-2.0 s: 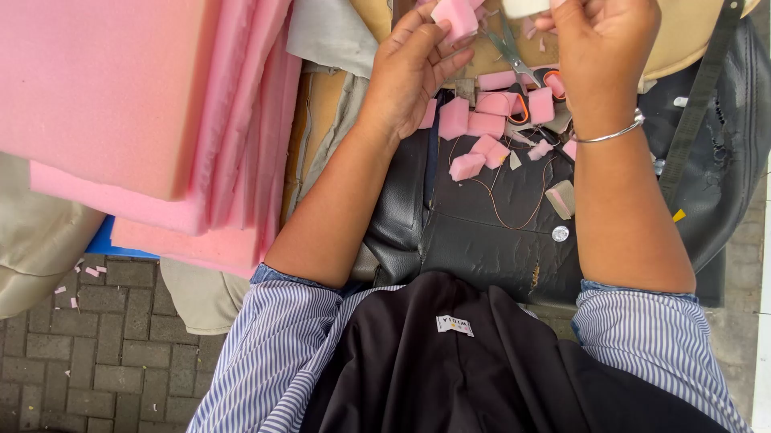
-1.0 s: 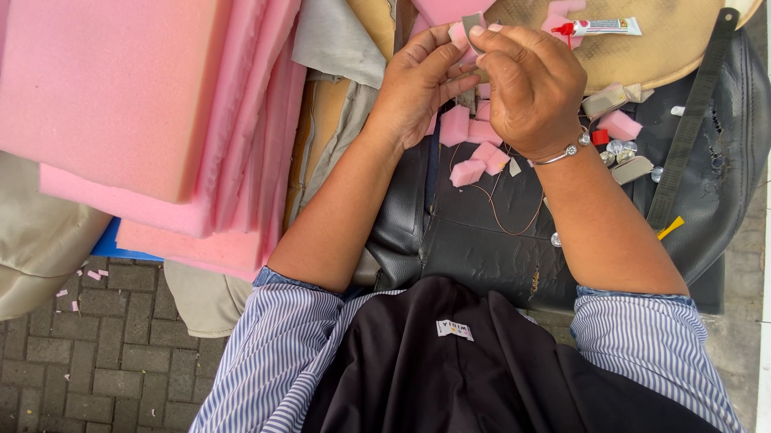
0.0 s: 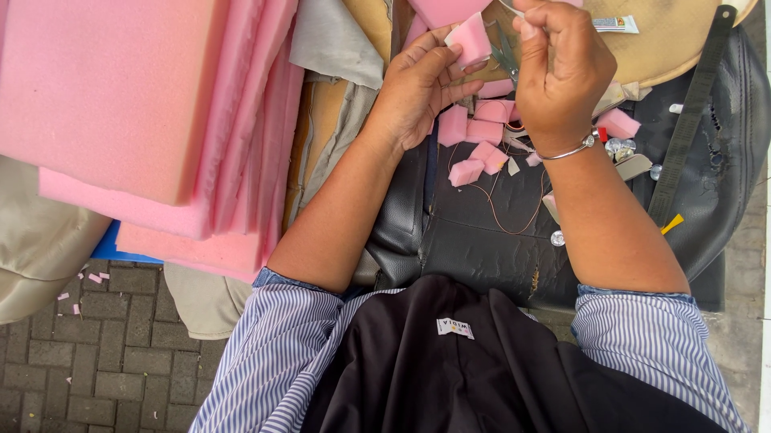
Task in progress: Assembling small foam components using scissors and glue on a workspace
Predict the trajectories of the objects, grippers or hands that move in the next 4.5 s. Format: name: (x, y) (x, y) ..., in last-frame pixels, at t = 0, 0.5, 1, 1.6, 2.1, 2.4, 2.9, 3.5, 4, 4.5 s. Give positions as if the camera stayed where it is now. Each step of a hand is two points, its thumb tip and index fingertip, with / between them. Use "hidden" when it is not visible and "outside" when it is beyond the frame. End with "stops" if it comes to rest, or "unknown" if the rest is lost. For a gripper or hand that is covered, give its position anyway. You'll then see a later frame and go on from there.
small pink foam block: (470, 40) (460, 38) (447, 30) (456, 30) (445, 18) (439, 11) (451, 19) (497, 51) (504, 54) hidden
gray vinyl strip: (511, 10) (474, 24) (468, 48) (472, 54) (465, 45) (461, 39) (478, 37) (509, 60) (515, 64) (471, 14)
orange and black scissors: (510, 63) (510, 63) (510, 63) (510, 63) (510, 63) (518, 73) (566, 57) (576, 58) (579, 62) (546, 63)
left hand: (459, 48)/(467, 33) (455, 43)/(464, 29) (460, 34)/(461, 24) (469, 42)/(475, 20) (451, 27)/(442, 29) (447, 27)/(447, 6) (461, 34)/(460, 9) (501, 65)/(495, 29) (498, 62)/(499, 38) (439, 16)/(438, 6)
right hand: (535, 19)/(535, 18) (490, 49)/(479, 34) (468, 83)/(482, 25) (505, 42)/(520, 6) (542, 103)/(552, 84) (520, 108)/(539, 83) (548, 68)/(555, 33) (529, 69)/(569, 39) (540, 66)/(573, 42) (520, 80)/(531, 47)

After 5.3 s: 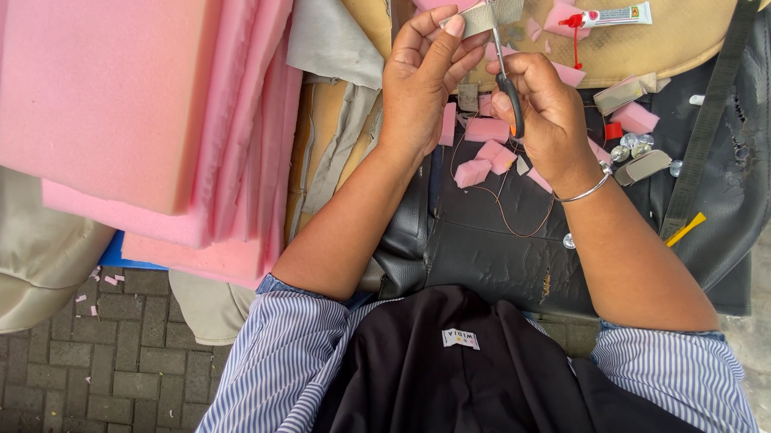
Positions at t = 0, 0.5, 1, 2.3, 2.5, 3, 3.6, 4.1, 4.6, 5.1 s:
small pink foam block: hidden hidden hidden (466, 29) (470, 28) (480, 36) stops
gray vinyl strip: (481, 19) (483, 23) (482, 26) (472, 35) (474, 36) (484, 44) (479, 54) (477, 54) (481, 55) (481, 59)
orange and black scissors: (504, 72) (506, 73) (508, 74) (522, 103) stops
glue tube with red nozzle: (610, 17) (610, 17) (610, 17) (589, 25) (595, 25) (611, 24) (509, 29) (494, 44) (498, 42) (503, 43)
left hand: (456, 25)/(455, 12) (458, 27)/(457, 15) (462, 32)/(460, 17) (461, 41)/(461, 19) (463, 43)/(461, 18) (462, 42)/(468, 25) (481, 63)/(470, 21) (484, 67)/(470, 21) (483, 74)/(471, 17) (483, 78)/(473, 20)
right hand: (499, 95)/(493, 73) (502, 98)/(497, 79) (502, 96)/(499, 77) (616, 15)/(616, 39) (608, 6)/(600, 35) (645, 6)/(647, 18) (531, 11)/(539, 17) (513, 25)/(508, 18) (514, 24)/(504, 21) (509, 28)/(498, 19)

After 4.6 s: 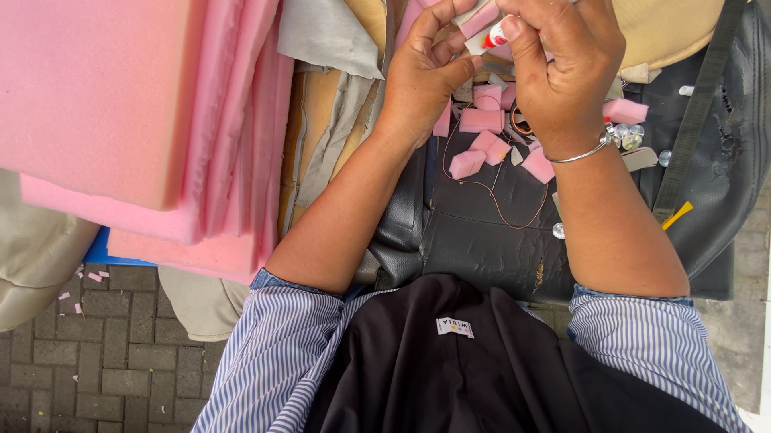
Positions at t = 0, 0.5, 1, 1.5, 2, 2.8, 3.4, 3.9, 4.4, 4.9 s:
glue tube with red nozzle: (506, 28) (512, 28) (525, 17) (544, 7) (548, 12) outside outside outside outside outside
right hand: (518, 9)/(508, 6) (513, 14)/(502, 4) outside (518, 9)/outside (514, 10)/(507, 1) outside outside outside unknown

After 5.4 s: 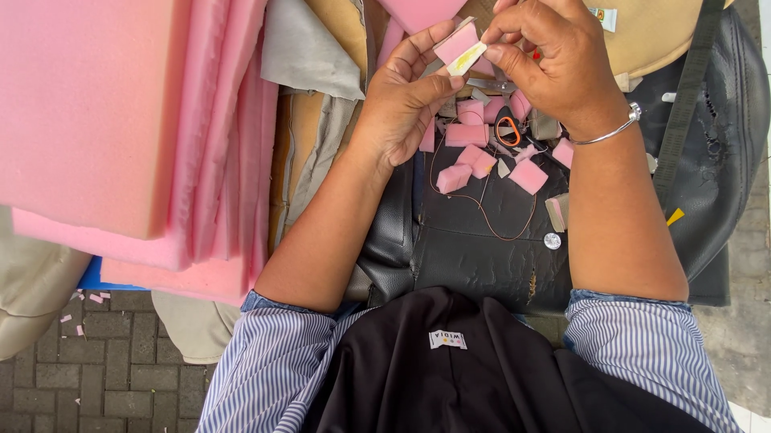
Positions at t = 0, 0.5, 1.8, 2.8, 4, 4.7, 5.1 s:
small pink foam block: (457, 43) (461, 40) (460, 40) (464, 56) (439, 24) stops
gray vinyl strip: (467, 59) (463, 45) (462, 47) (456, 72) (455, 28) stops
left hand: (460, 83)/(449, 26) (471, 83)/(453, 24) (451, 54)/(454, 31) (471, 98)/(460, 14) (442, 45)/(441, 10) (440, 44)/(441, 19) (445, 48)/(443, 19)
right hand: (491, 40)/(493, 34) (495, 40)/(497, 40) (486, 43)/(500, 25) (488, 43)/(457, 20) (478, 45)/(472, 33) (471, 44)/(466, 49) (478, 43)/(470, 48)

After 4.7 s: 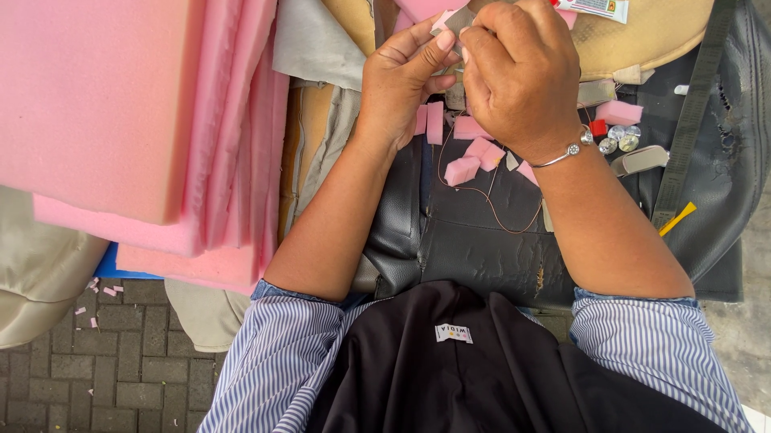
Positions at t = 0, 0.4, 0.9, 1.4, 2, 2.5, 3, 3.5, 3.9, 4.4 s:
small pink foam block: (446, 22) (450, 23) (450, 26) (451, 26) (462, 18) (459, 24) (466, 27) stops
gray vinyl strip: (460, 22) (466, 24) (462, 23) (464, 25) (473, 26) (470, 33) (472, 48) (475, 47) (477, 43) (478, 41)
left hand: (449, 38)/(450, 14) (454, 42)/(452, 14) (453, 41)/(459, 21) (451, 40)/(459, 24) (458, 48)/(456, 7) (463, 48)/(460, 12) (455, 41)/(462, 22) (465, 50)/(465, 8) (464, 50)/(466, 14) (467, 53)/(469, 13)
right hand: (479, 36)/(474, 41) (487, 36)/(479, 40) (484, 34)/(475, 40) (479, 32)/(475, 44) (476, 33)/(489, 2) (484, 26)/(489, 20) (488, 34)/(498, 35) (484, 32)/(498, 29) stops

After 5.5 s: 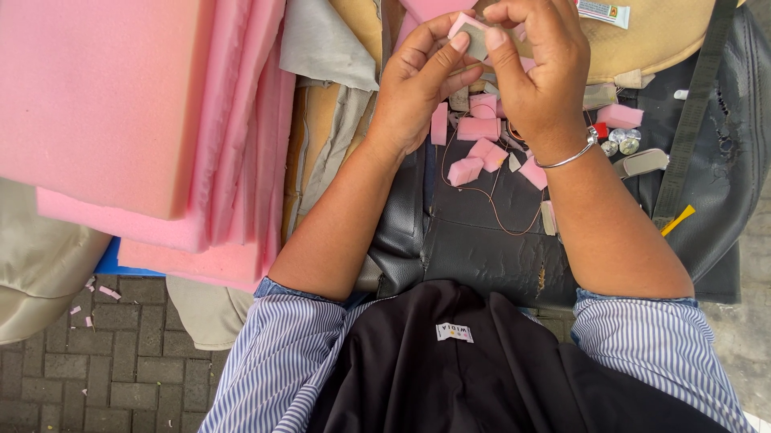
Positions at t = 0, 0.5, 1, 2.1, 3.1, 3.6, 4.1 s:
small pink foam block: (469, 30) (464, 34) hidden (443, 57) hidden hidden (446, 45)
gray vinyl strip: (475, 40) (473, 51) hidden (437, 56) (464, 51) (480, 47) (440, 50)
left hand: (463, 41)/(470, 18) (464, 44)/(468, 25) (413, 29)/(423, 30) (437, 40)/(432, 47) (463, 50)/(453, 45) (471, 55)/(453, 41) (439, 39)/(431, 24)
right hand: (491, 29)/(491, 23) (489, 29)/(492, 49) (533, 90)/(508, 69) (529, 46)/(552, 74) (494, 50)/(514, 53) (475, 52)/(484, 39) (581, 45)/(583, 50)

